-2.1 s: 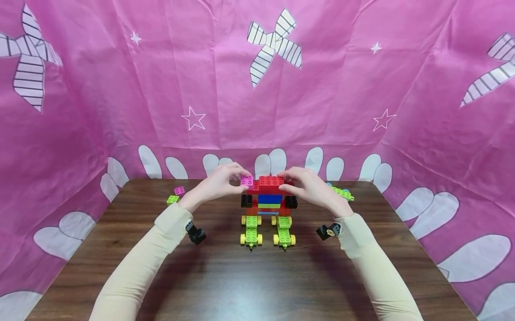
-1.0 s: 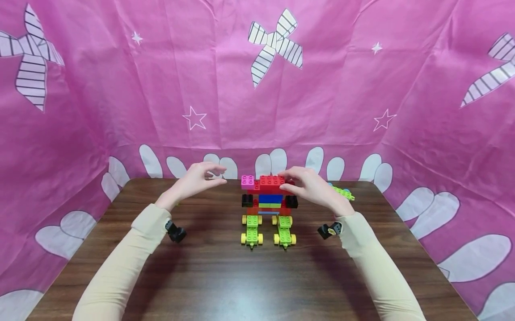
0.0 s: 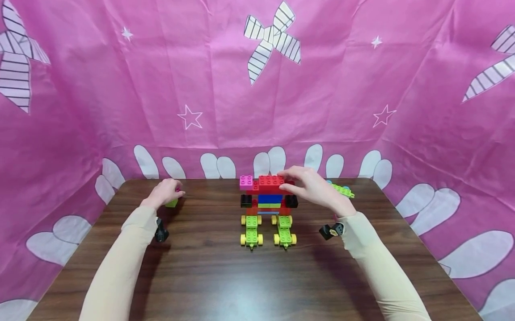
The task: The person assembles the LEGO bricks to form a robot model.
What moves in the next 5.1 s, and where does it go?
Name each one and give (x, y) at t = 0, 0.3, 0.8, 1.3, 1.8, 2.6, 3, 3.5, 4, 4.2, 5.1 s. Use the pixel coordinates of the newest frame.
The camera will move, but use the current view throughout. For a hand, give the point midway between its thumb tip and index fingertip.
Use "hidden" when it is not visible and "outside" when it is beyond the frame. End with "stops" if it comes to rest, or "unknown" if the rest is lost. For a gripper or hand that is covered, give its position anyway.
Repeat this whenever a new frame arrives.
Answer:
pink square brick: (180, 188) (184, 189) (193, 194) (200, 200) (201, 202) (206, 190) (213, 186) (218, 182) (224, 177) (226, 175) (235, 174)
left hand: (186, 190) (190, 193) (197, 199) (204, 204) (203, 203) (209, 191) (216, 187) (222, 182) (226, 177) (229, 175) (238, 175)
right hand: (284, 183) (283, 183) (284, 183) (284, 183) (282, 182) (266, 181) (261, 183) (255, 183) stops

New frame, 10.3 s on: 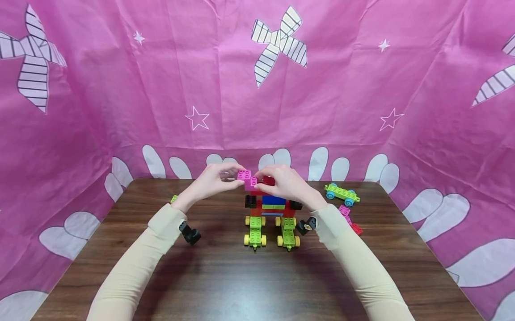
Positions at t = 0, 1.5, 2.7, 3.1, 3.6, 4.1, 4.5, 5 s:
right hand: (260, 184) (260, 185) (266, 180) (289, 174) (326, 181) (346, 202) (349, 217) (345, 224)

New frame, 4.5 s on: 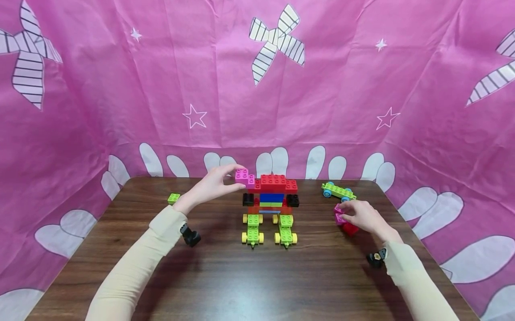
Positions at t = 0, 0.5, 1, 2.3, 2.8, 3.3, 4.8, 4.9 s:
pink square brick: (340, 218) (335, 219) (330, 223) (325, 215) (322, 197) (317, 186) (300, 179) (299, 179)
right hand: (346, 215) (341, 222) (337, 223) (331, 217) (329, 200) (325, 188) (306, 181) (306, 181)

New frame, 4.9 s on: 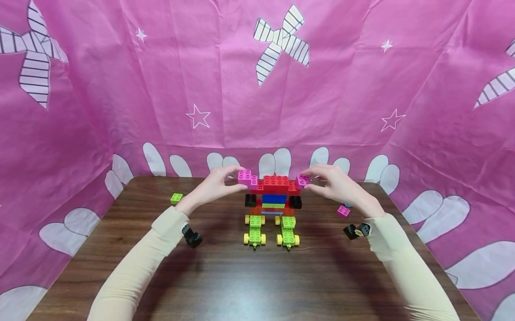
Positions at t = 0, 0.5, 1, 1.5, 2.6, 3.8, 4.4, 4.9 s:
right hand: (309, 183) (307, 184) (306, 184) (305, 184) (304, 185) (321, 179) (343, 196) (349, 211)

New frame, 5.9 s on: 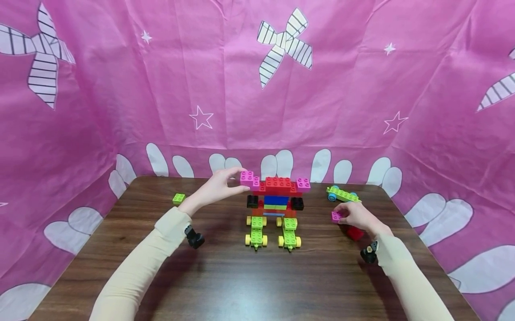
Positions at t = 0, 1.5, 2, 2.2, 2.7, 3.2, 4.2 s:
pink square brick: (336, 216) (328, 188) (328, 181) (326, 180) (322, 177) (317, 178) (310, 178)
left hand: (254, 183) (255, 183) (255, 184) (256, 182) (274, 174) (293, 176) (306, 185)
right hand: (342, 219) (335, 190) (336, 185) (334, 184) (328, 181) (323, 179) (319, 181)

